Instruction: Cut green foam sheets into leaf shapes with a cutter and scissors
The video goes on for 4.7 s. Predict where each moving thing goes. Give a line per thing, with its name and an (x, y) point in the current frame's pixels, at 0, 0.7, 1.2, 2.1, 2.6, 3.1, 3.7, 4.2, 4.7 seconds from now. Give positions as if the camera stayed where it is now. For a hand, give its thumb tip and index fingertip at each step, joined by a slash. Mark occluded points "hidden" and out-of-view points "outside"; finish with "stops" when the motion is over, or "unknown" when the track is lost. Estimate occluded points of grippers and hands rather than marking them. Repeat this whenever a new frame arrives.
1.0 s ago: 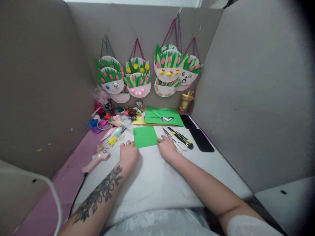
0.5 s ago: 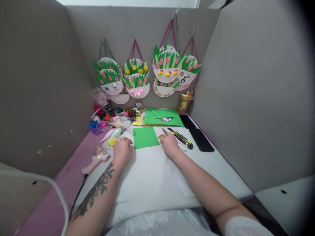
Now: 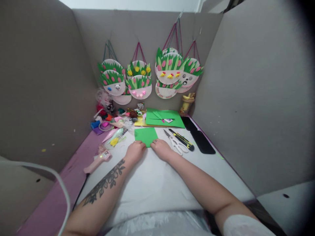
black and yellow utility knife: (182, 140) (182, 140) (182, 140) (182, 140) (182, 140) (182, 140) (179, 136) (172, 136) (178, 135)
white-handled scissors: (175, 143) (175, 143) (175, 143) (175, 143) (175, 143) (175, 143) (175, 143) (174, 144) (190, 137)
left hand: (144, 148)/(145, 149) (137, 145)/(138, 148) (135, 146)/(135, 147) (140, 148)/(141, 149) (135, 149)/(135, 152) (134, 150)/(134, 152) (144, 143)/(145, 144) (143, 144)/(143, 146) (142, 144)/(143, 147)
right hand: (153, 147)/(152, 147) (157, 142)/(156, 143) (157, 141)/(159, 140) (158, 148)/(153, 145) (153, 150)/(149, 146) (157, 148)/(154, 146) (177, 138)/(180, 135) (169, 141)/(173, 137) (180, 135)/(179, 134)

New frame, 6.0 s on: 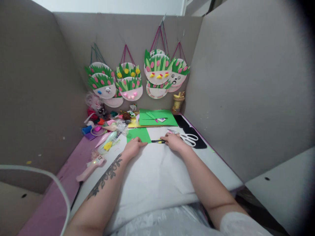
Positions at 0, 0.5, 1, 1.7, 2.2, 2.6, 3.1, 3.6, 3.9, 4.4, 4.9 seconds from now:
black and yellow utility knife: (161, 142) (161, 142) (160, 142) (159, 143) (162, 141) (162, 140) (162, 141) (159, 142) (159, 142) (156, 145) (156, 145)
left hand: (141, 145)/(146, 144) (141, 145)/(145, 144) (142, 145)/(146, 144) (142, 145)/(146, 144) (140, 145)/(144, 142) (144, 145)/(148, 144) (142, 146)/(149, 143) (142, 146)/(148, 144) (143, 147)/(146, 147) (142, 147)/(143, 149) (138, 150)/(140, 150)
right hand: (166, 142)/(160, 139) (166, 142)/(161, 140) (165, 143)/(160, 140) (163, 143)/(158, 142) (167, 140)/(160, 138) (167, 140)/(161, 138) (167, 140)/(161, 139) (164, 142)/(158, 141) (164, 143)/(158, 141) (161, 144)/(154, 142) (160, 145)/(154, 143)

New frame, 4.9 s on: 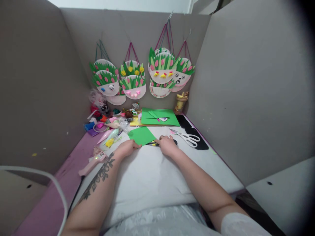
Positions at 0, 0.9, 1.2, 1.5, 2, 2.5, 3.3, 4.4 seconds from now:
black and yellow utility knife: (157, 144) (149, 149) (146, 153) (167, 133) (172, 138) stops
narrow green foam strip: hidden hidden hidden hidden (154, 129) (156, 137) (141, 136) (141, 134)
left hand: (139, 148)/(141, 148) (136, 146)/(141, 149) (135, 147)/(140, 148) (138, 145)/(140, 144) (145, 138)/(145, 143) (146, 141)/(143, 146) (131, 129)/(129, 133) (149, 138)/(143, 142)
right hand: (161, 144)/(155, 142) (153, 149)/(148, 147) (150, 152)/(143, 151) (167, 136)/(165, 131) (153, 136)/(152, 138) (162, 130)/(165, 134) (152, 140)/(154, 141) (151, 141)/(152, 142)

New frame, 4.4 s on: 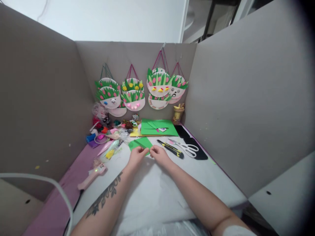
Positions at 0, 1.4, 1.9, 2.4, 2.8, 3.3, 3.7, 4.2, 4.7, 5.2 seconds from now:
white-handled scissors: (185, 148) (185, 148) (185, 148) (185, 148) (184, 146) (183, 142) (153, 145) (149, 152) stops
narrow green foam strip: (141, 145) (138, 145) (139, 146) (137, 145) (134, 145) (130, 142) (125, 134) stops
left hand: (149, 149)/(143, 153) (143, 145)/(139, 151) (144, 146)/(140, 152) (142, 145)/(139, 151) (137, 143)/(135, 148) (140, 144)/(136, 146) (137, 134)/(133, 136) (137, 139)/(129, 135) stops

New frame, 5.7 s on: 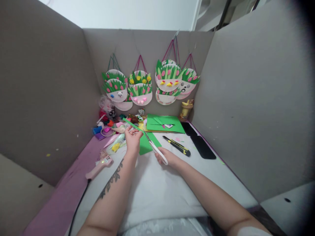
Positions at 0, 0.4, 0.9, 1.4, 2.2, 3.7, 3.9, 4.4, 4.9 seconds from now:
white-handled scissors: (155, 147) (155, 146) (155, 146) (157, 146) (157, 146) (157, 146) (157, 146) (158, 146) (166, 138)
narrow green foam strip: (133, 125) (134, 125) (135, 126) (137, 126) (141, 127) (142, 129) (142, 129) (144, 130) (149, 133)
left hand: (142, 132)/(132, 126) (142, 132)/(132, 126) (142, 132)/(133, 126) (144, 131)/(136, 127) (148, 134)/(145, 137) (146, 133)/(144, 136) (146, 133)/(145, 137) (148, 134)/(146, 138) (147, 137)/(149, 138)
right hand: (154, 157)/(156, 156) (155, 157)/(156, 155) (156, 156)/(157, 154) (158, 157)/(161, 155) (161, 158)/(161, 155) (161, 158)/(162, 156) (161, 158)/(161, 156) (161, 157)/(163, 156) (162, 145)/(163, 146)

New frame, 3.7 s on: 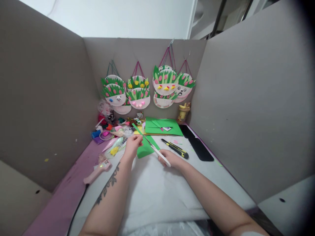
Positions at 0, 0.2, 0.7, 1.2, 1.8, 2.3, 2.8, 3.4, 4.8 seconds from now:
white-handled scissors: (156, 149) (155, 149) (156, 149) (164, 141) (168, 140) (162, 147) (156, 150) stops
narrow green foam strip: (140, 132) (141, 133) (142, 133) (148, 136) (154, 139) (136, 132) (131, 132) (133, 133) (134, 132)
left hand: (144, 136)/(142, 139) (145, 137)/(143, 140) (146, 138)/(144, 141) (145, 140)/(147, 141) (154, 143)/(154, 144) (145, 134)/(143, 139) (141, 133)/(140, 137) stops
right hand: (159, 161)/(160, 159) (159, 161)/(160, 159) (159, 160)/(161, 159) (160, 148)/(161, 149) (160, 150)/(165, 146) (159, 155)/(163, 151) (158, 163)/(159, 159) stops

